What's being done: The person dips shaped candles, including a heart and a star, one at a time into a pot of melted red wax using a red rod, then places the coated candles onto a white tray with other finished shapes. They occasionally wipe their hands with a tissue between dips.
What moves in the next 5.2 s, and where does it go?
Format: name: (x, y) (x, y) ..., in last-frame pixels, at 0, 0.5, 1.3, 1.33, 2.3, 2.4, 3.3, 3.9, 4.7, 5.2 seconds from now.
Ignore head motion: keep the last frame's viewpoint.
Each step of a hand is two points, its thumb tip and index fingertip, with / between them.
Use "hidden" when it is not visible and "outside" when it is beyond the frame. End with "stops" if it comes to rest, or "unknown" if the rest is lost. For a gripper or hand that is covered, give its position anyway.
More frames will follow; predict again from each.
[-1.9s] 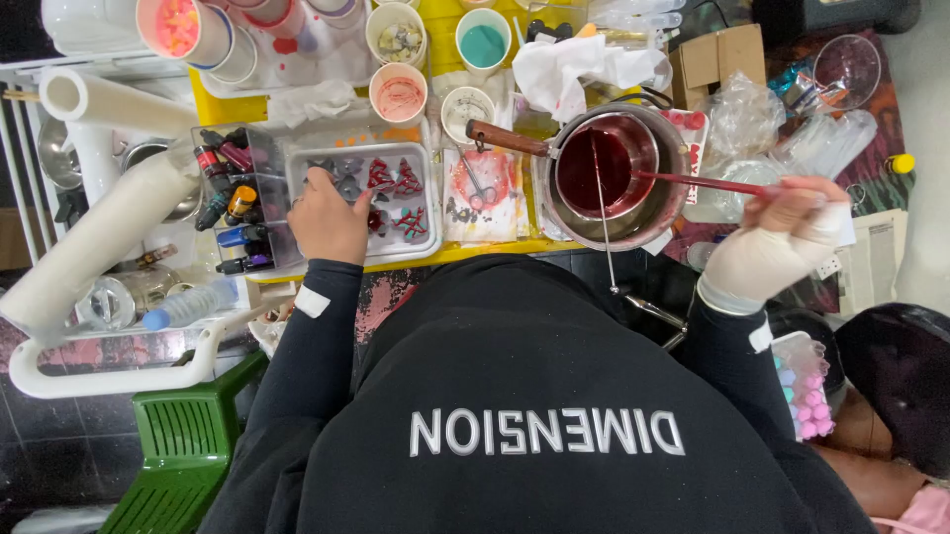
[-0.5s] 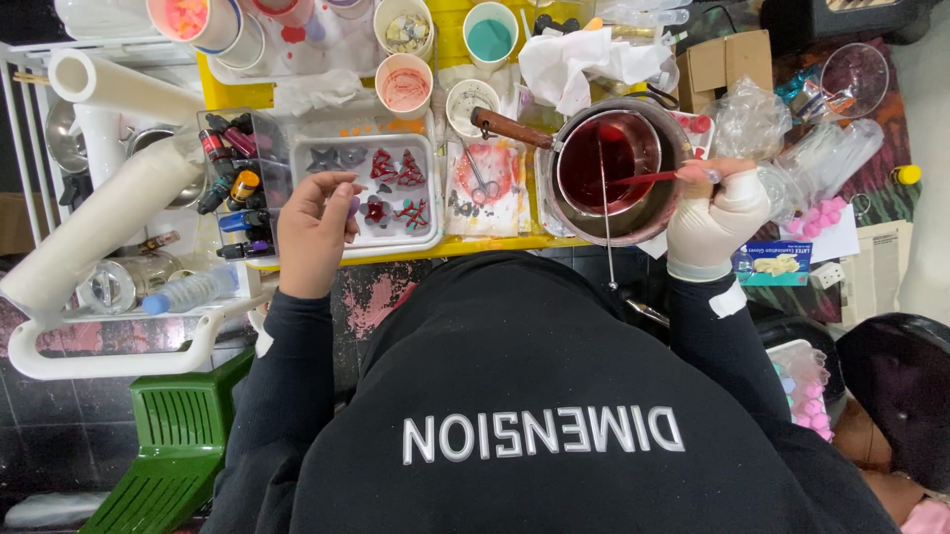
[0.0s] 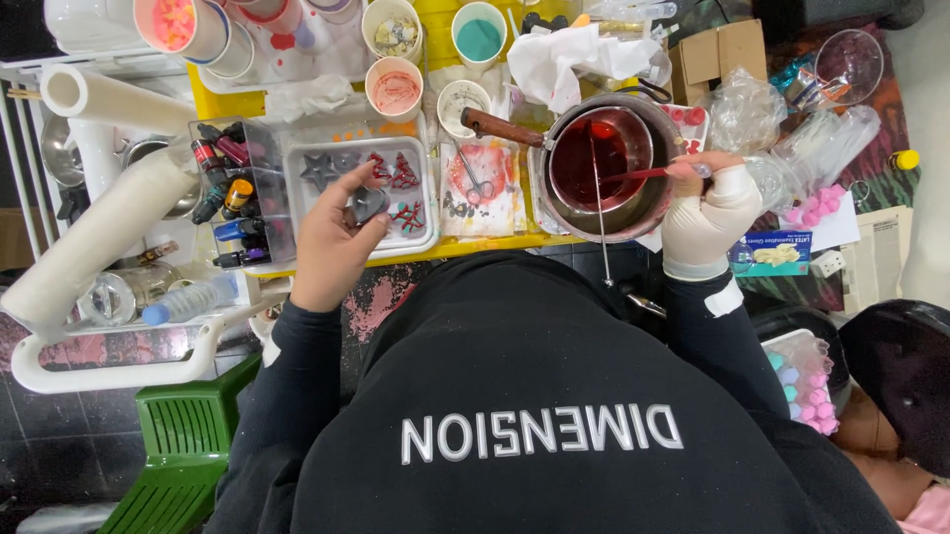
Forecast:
red plastic pipette: (658, 172) (668, 174) (767, 197) (760, 204) (678, 225) (677, 226) (677, 238) (678, 242) (733, 190) (655, 175)
heart-shaped candle: (367, 203) (418, 213) (552, 214) (551, 215) (540, 225) (540, 224) (542, 222) (545, 224) (533, 224) (531, 229)
left hand: (384, 220)/(372, 165) (434, 231)/(418, 186) (551, 242)/(546, 188) (551, 244)/(545, 189) (540, 253)/(538, 196) (538, 253)/(539, 196) (538, 252)/(539, 194) (544, 253)/(545, 196) (535, 250)/(530, 196) (531, 255)/(531, 203)
right hand: (670, 157)/(685, 164) (698, 170)/(705, 166) (900, 218)/(849, 201) (893, 228)/(841, 208) (773, 253)/(749, 223) (773, 253)/(749, 223) (741, 240)/(758, 241) (737, 289)/(751, 245) (826, 191)/(802, 199) (690, 160)/(695, 169)

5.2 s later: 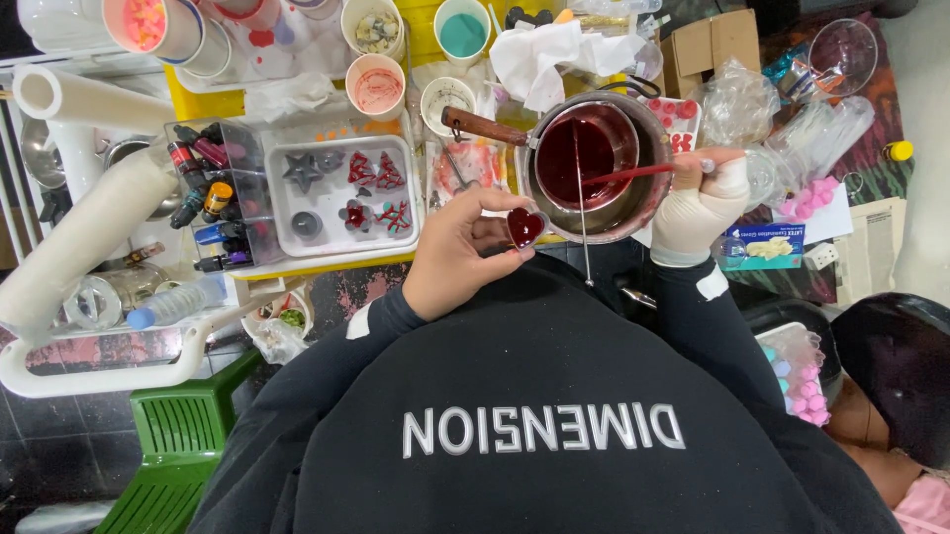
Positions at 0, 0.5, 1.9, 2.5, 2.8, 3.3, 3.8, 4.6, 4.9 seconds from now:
red plastic pipette: (650, 171) (645, 170) (701, 156) (723, 201) (701, 215) (674, 237) (673, 243) stops
heart-shaped candle: (524, 227) (525, 228) (537, 209) (559, 202) stops
left hand: (525, 253)/(524, 200) (525, 254)/(524, 200) (538, 237)/(537, 185) (558, 235)/(547, 161) (555, 235)/(544, 164) stops
right hand: (686, 155)/(691, 165) (670, 152)/(682, 162) (765, 143)/(749, 146) (833, 213)/(799, 198) (773, 249)/(771, 213) (711, 278)/(736, 246) (695, 298)/(727, 254) (680, 298)/(719, 254) (675, 299)/(709, 255)

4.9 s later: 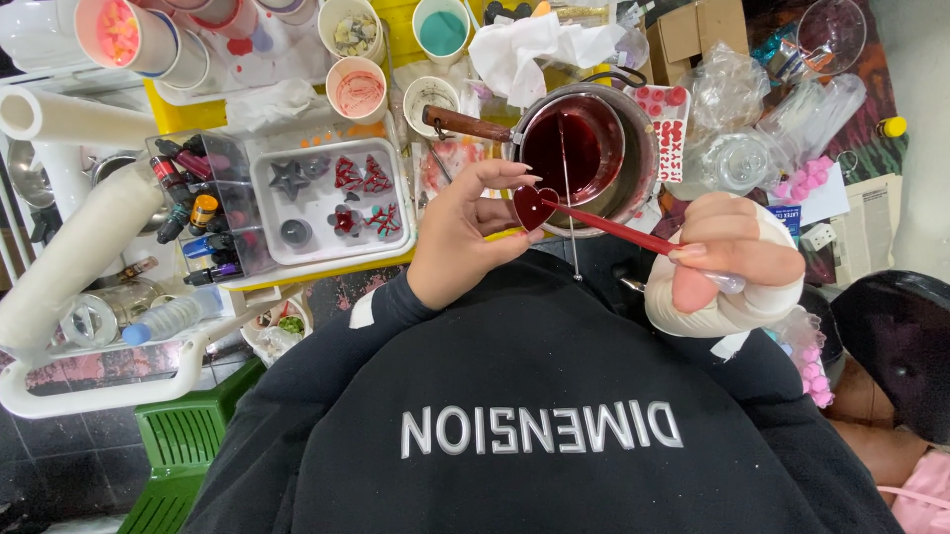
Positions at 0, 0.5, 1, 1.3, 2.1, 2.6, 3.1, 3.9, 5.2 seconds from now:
red plastic pipette: (647, 242) (651, 245) (652, 248) (651, 250) (648, 244) (705, 163) (636, 160) (630, 159) (646, 176)
heart-shaped candle: (534, 206) (533, 206) (533, 207) (533, 209) (524, 208) (471, 192) (420, 186) (432, 190) (499, 202)
left hand: (529, 237)/(519, 167) (529, 236)/(530, 176) (532, 235)/(531, 179) (533, 236)/(532, 180) (527, 233)/(521, 181) (479, 220)/(461, 168) (435, 214)/(406, 159) (445, 217)/(421, 165) (506, 226)/(496, 174)
right hand: (654, 297)/(686, 249) (687, 295)/(719, 260) (693, 304)/(721, 261) (699, 293)/(724, 262) (681, 289)/(710, 250) (791, 147)/(780, 167) (678, 140)/(683, 148) (661, 145)/(665, 138) (746, 174)/(718, 165)

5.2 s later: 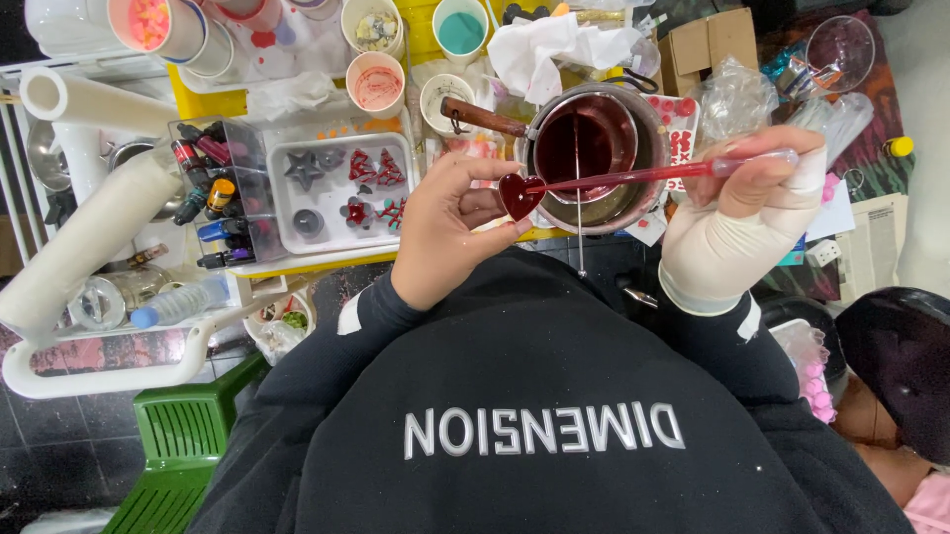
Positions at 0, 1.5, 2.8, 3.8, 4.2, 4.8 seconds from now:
red plastic pipette: (668, 172) (668, 183) (677, 196) (656, 208) (669, 199) (647, 170)
right hand: (769, 171)/(740, 164) (767, 188)/(750, 174) (760, 222)/(763, 187) (735, 237)/(741, 199) (748, 226)/(758, 192) (762, 156)/(724, 159)

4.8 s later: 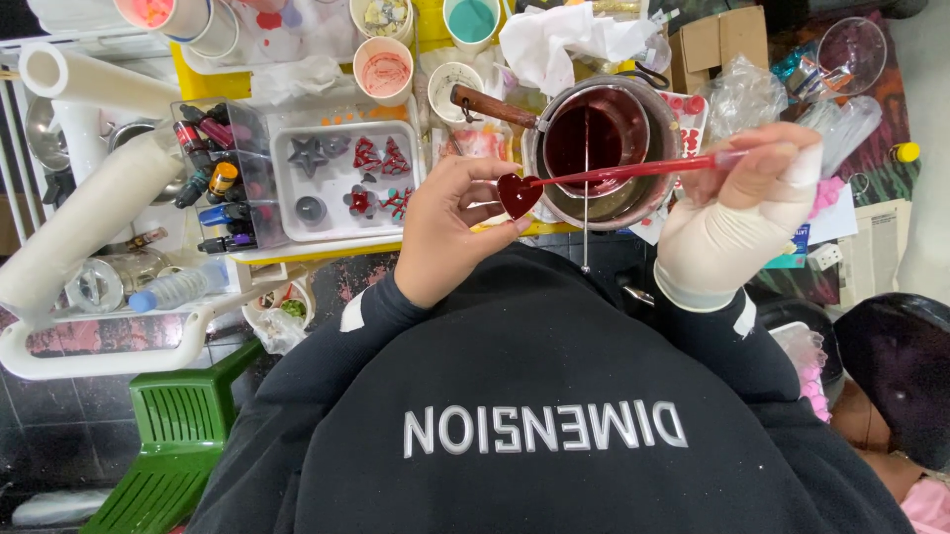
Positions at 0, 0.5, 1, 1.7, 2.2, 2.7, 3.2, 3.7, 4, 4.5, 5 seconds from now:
red plastic pipette: (661, 166) (716, 135) (711, 147) (702, 154) (698, 158) (699, 160) (707, 161) stops
heart-shaped candle: (518, 194) (429, 191) (327, 198) (314, 185) (317, 184) (322, 178) (323, 181) (326, 184) (331, 183) stops
left hand: (524, 220)/(514, 167) (448, 210)/(424, 170) (357, 210)/(324, 180) (339, 195)/(313, 168) (341, 196)/(315, 170) (343, 190)/(319, 163) (343, 194)/(320, 168) (343, 197)/(323, 172) (348, 198)/(328, 171) (351, 201)/(332, 170) (338, 213)/(333, 180)
right hand: (781, 155)/(740, 158) (824, 120)/(787, 139) (787, 130)/(772, 139) (779, 135)/(765, 143) (776, 134)/(760, 140) (776, 136)/(759, 148) (782, 145)/(765, 152) stops

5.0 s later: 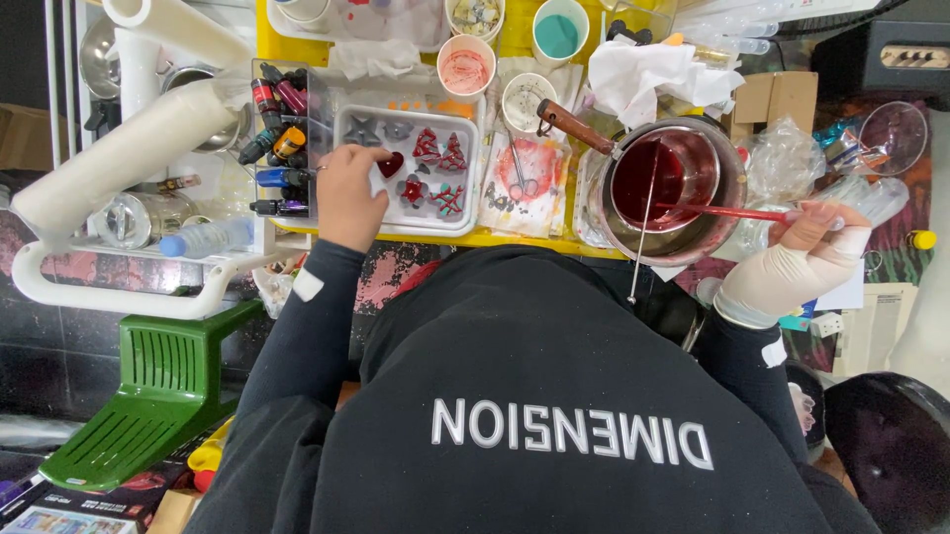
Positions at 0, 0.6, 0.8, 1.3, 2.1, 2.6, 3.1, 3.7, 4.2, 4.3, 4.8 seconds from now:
red plastic pipette: (757, 214) (753, 216) (754, 217) (750, 221) (756, 225) (753, 227) (750, 226) (739, 226) (716, 216) (713, 214) (713, 209)
gray and red gingerbread-shaped candle: (411, 190) (411, 193) (421, 190) (508, 220) (548, 241) (549, 248) (546, 247) (550, 242) (531, 234) stops
left hand: (381, 192)/(385, 159) (407, 210)/(399, 181) (425, 211)/(408, 182) (495, 246)/(506, 196) (532, 252)/(548, 212) (540, 285)/(545, 216) (537, 280)/(545, 199) (538, 257)/(563, 185) (509, 228)/(542, 201) (510, 226)/(543, 208) (512, 234)/(545, 208)
right hand: (833, 206)/(819, 211) (831, 207)/(814, 214) (830, 209)/(809, 215) (826, 221)/(812, 223) (830, 227)/(811, 225) (825, 227)/(805, 225) (833, 229)/(810, 228) (808, 242)/(796, 234) (751, 209)/(756, 215) (744, 203)/(750, 211) (737, 201)/(748, 203)

